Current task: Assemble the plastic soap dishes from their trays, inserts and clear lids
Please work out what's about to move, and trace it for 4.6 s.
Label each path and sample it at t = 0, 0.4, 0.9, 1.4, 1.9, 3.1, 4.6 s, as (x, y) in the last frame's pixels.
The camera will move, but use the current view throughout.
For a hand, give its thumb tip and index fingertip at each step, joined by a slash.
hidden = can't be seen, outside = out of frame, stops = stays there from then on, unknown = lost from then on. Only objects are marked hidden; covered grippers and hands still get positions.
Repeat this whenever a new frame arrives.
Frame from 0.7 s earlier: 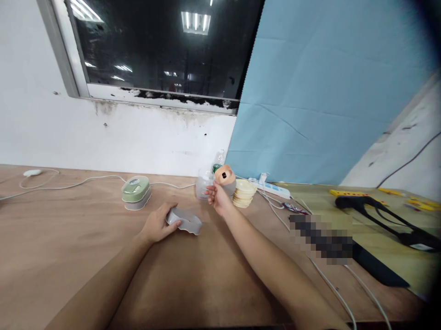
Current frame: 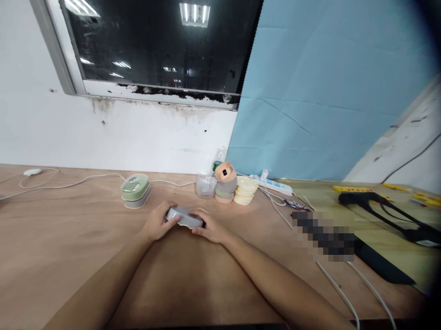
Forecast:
grey soap dish tray: (185, 218) (186, 210) (186, 204) (201, 200) (199, 199) (262, 174) (222, 175)
cream soap dish insert: hidden (192, 217) (181, 214) (172, 210) (172, 210) (185, 211) (222, 154)
left hand: (178, 216)/(178, 206) (181, 216)/(175, 195) (183, 218)/(169, 193) (175, 211)/(166, 191) (176, 212)/(167, 192) (184, 224)/(176, 200) (222, 159)/(215, 159)
right hand: (192, 232)/(189, 214) (200, 212)/(197, 211) (198, 212)/(199, 209) (215, 198)/(213, 207) (211, 202)/(212, 197) (277, 176)/(275, 174) (233, 165)/(233, 163)

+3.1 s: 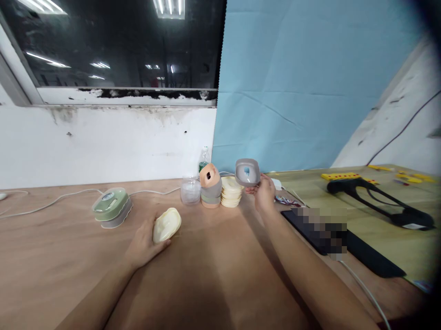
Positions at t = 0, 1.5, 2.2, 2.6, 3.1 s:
grey soap dish tray: (247, 172) (207, 178) stops
cream soap dish insert: (167, 225) (202, 157) (208, 154) (250, 167) (234, 179)
left hand: (166, 240)/(157, 213) (201, 164)/(196, 163) (216, 158)/(200, 153) (188, 167)/(190, 165) (191, 177)/(193, 177)
right hand: (260, 176)/(259, 173) (214, 169)/(215, 166) (213, 174)/(215, 163) (255, 173)/(263, 168) (240, 180)/(245, 177)

